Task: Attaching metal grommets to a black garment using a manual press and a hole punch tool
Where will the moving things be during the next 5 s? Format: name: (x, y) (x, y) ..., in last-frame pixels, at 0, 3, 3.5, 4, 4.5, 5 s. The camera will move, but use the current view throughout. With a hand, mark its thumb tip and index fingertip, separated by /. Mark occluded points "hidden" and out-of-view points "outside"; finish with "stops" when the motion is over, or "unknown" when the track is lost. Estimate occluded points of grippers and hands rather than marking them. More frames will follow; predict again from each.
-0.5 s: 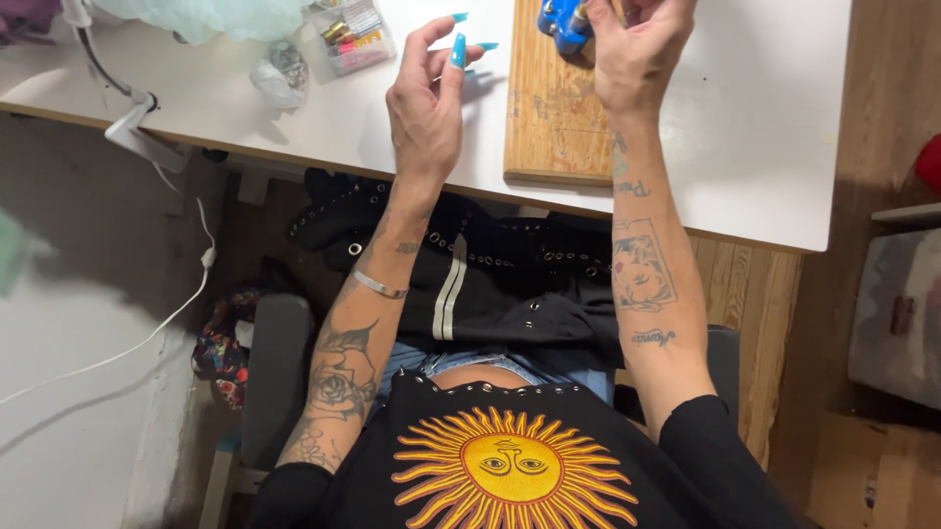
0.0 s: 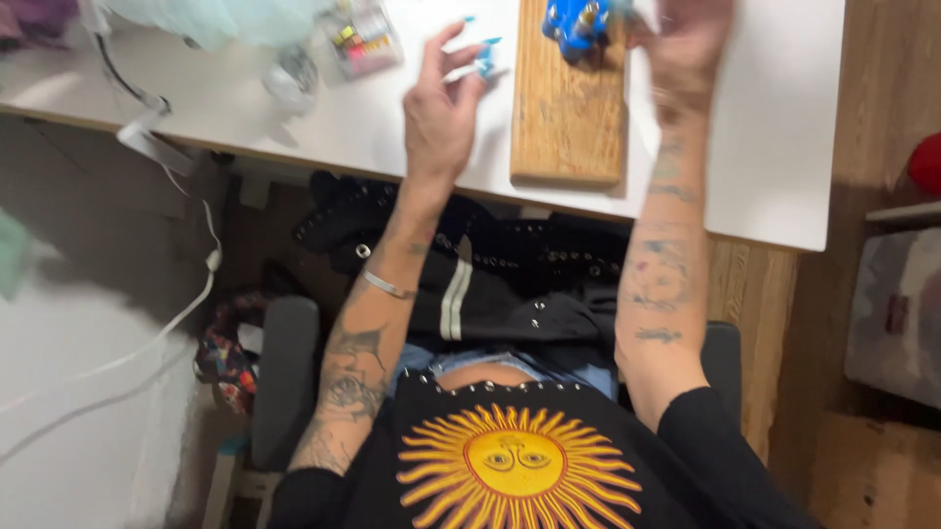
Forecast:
blue grommet press on wooden base: (570, 71) (584, 14) (595, 93) stops
black jacket with grommets: (493, 287) (493, 287) (493, 287) (541, 295) (588, 295) (599, 262)
left hand: (486, 72)/(468, 29) (570, 116)/(545, 31) (452, 152)/(450, 173) (526, 262)/(532, 215) (549, 282)/(534, 267) (542, 176)/(544, 191)

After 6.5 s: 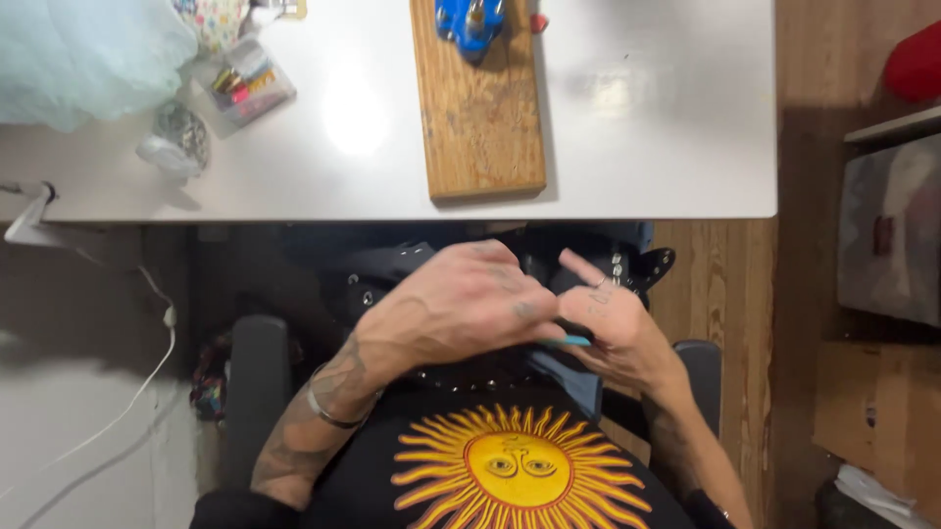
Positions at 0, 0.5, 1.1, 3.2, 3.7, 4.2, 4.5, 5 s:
blue grommet press on wooden base: (476, 71) (469, 40) outside outside hidden hidden hidden hidden
black jacket with grommets: (537, 272) (493, 309) (488, 301) (532, 86) (532, 86) (509, 127) (501, 159) (496, 174)
yellow-handled rotary hole punch: hidden outside outside outside (665, 91) (624, 277) (602, 376) (579, 431)
left hand: (556, 311)/(546, 295) (508, 201)/(545, 156) (471, 59)/(506, 14) outside (526, 288)/(513, 253) (529, 268)/(522, 240) (520, 285)/(519, 267) (532, 277)/(525, 243)
right hand: (547, 332)/(549, 323) (552, 328)/(578, 341) (557, 320)/(594, 331) outside unknown

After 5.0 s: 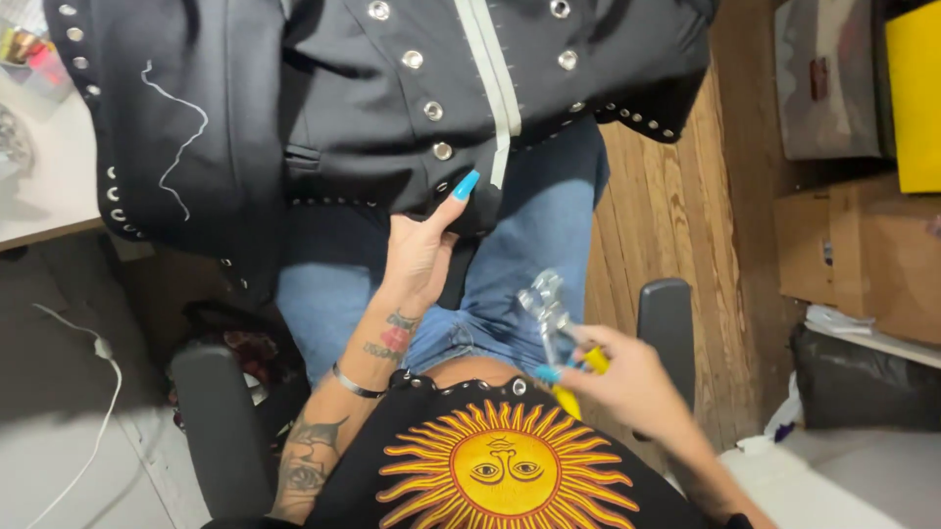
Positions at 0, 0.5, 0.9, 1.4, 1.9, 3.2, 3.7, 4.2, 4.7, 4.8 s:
black jacket with grommets: (404, 88) (402, 58) (404, 52) (399, 64) (409, 83) stops
yellow-handled rotary hole punch: (560, 338) (569, 297) (573, 233) (554, 217) (553, 237) (519, 292) (510, 285) (498, 282) stops
left hand: (466, 189)/(452, 155) (468, 147)/(467, 162) (492, 127)/(478, 108) (462, 154)/(419, 175) (449, 169)/(454, 131) (534, 280)/(526, 236) (529, 264)/(520, 225) (516, 269)/(522, 218) (499, 267)/(511, 201) (490, 257)/(511, 205)
right hand: (556, 374)/(585, 346) (580, 338)/(559, 305) (560, 279)/(528, 272) (540, 261)/(513, 256) (558, 285)/(509, 298) (473, 334)/(464, 279) (481, 320)/(472, 289) stops

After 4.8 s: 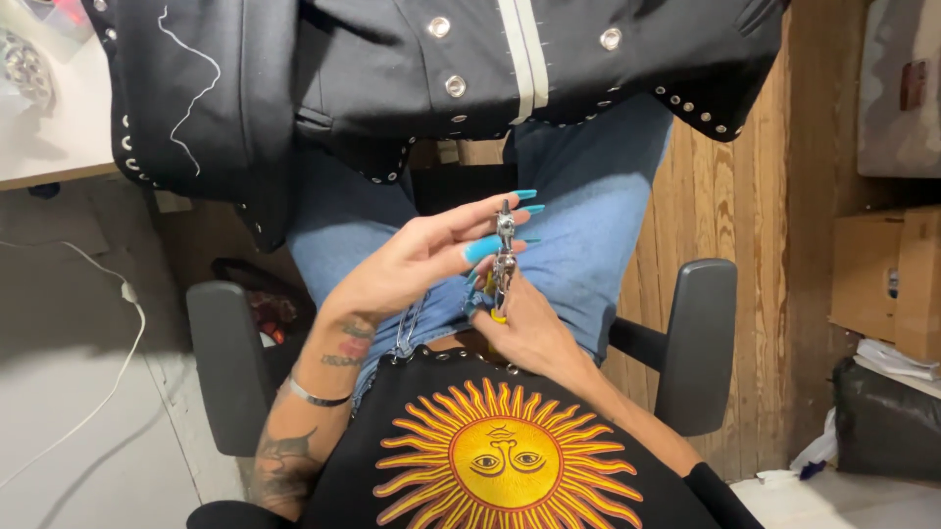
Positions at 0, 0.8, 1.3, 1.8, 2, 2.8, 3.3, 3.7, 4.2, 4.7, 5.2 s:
yellow-handled rotary hole punch: (501, 275) (501, 284) (489, 281) (496, 293) (499, 293) (497, 282) (501, 282) (498, 289) (502, 296) (510, 300) (504, 295)
left hand: (486, 250)/(518, 196) (512, 267)/(532, 242) (499, 252)/(502, 198) (515, 280)/(523, 220) (517, 285)/(529, 235) (481, 269)/(501, 204) (513, 270)/(528, 209) (479, 284)/(523, 215) (511, 287)/(529, 233) (520, 288)/(531, 241) (507, 278)/(530, 258)
right hand: (475, 312)/(481, 281) (478, 319)/(488, 296) (474, 320)/(485, 284) (474, 315)/(480, 274) (477, 321)/(484, 281) (474, 319)/(486, 283) (476, 318)/(489, 295) stops

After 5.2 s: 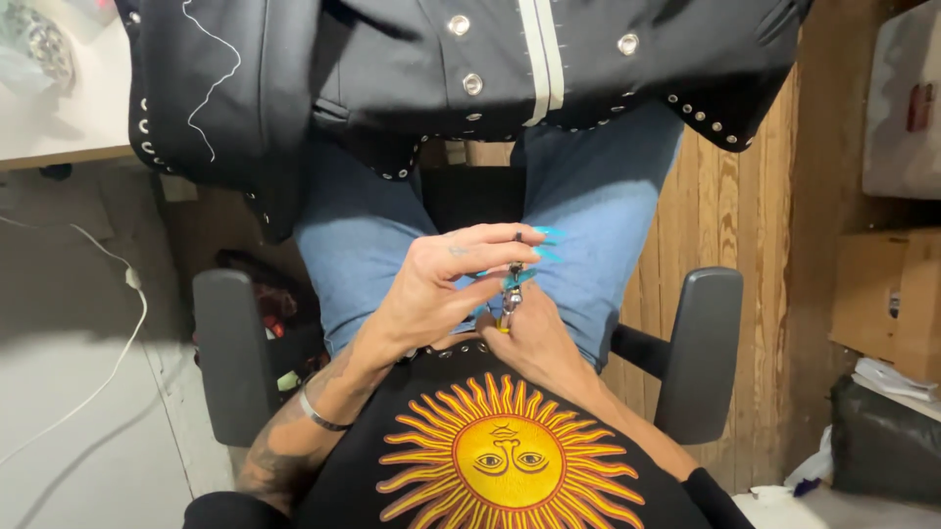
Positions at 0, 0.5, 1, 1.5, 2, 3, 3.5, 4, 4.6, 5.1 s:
yellow-handled rotary hole punch: (510, 294) (500, 283) (508, 272) (506, 283) (511, 289) (503, 283) (512, 288) (517, 278) stops
left hand: (516, 275)/(541, 255) (507, 254)/(519, 206) (496, 248)/(507, 180) (521, 252)/(530, 209) (523, 268)/(537, 233) (506, 260)/(513, 206) (521, 254)/(536, 209) (526, 248)/(538, 203) (524, 248)/(536, 201) (515, 246)/(526, 199)
right hand: (484, 325)/(491, 296) (480, 317)/(495, 287) (485, 316)/(494, 277) (481, 315)/(491, 280) (477, 315)/(483, 280) (476, 315)/(493, 262) (605, 278)/(618, 240) (566, 270)/(571, 226) (561, 273)/(565, 228) (557, 277)/(553, 233)

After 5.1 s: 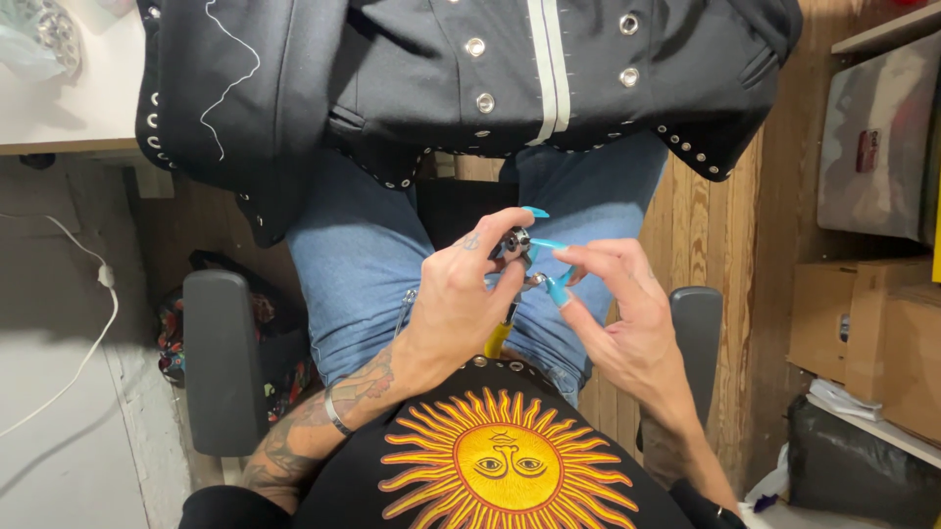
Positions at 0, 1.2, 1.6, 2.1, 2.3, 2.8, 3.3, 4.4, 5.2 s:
black jacket with grommets: (468, 71) (468, 71) (468, 71) outside outside (452, 2) (429, 13) (448, 34) (454, 39)
yellow-handled rotary hole punch: (515, 288) (548, 331) (581, 308) (650, 213) (617, 224) (590, 225) (591, 197) (581, 188) (572, 181)
left hand: (517, 259)/(532, 214) (564, 310)/(610, 247) (515, 218)/(509, 183) (499, 188)/(492, 156) (503, 198)/(501, 176) (515, 159)/(515, 149) (518, 168)/(487, 146) (524, 176)/(494, 152) (589, 180)/(576, 180)
right hand: (559, 290)/(558, 248) (549, 416)/(502, 336) (544, 389)/(505, 341) (629, 287)/(598, 252) (600, 288)/(576, 264) (586, 287)/(560, 266) (586, 260)/(574, 255) (576, 239)/(572, 238) (556, 243)/(566, 250)

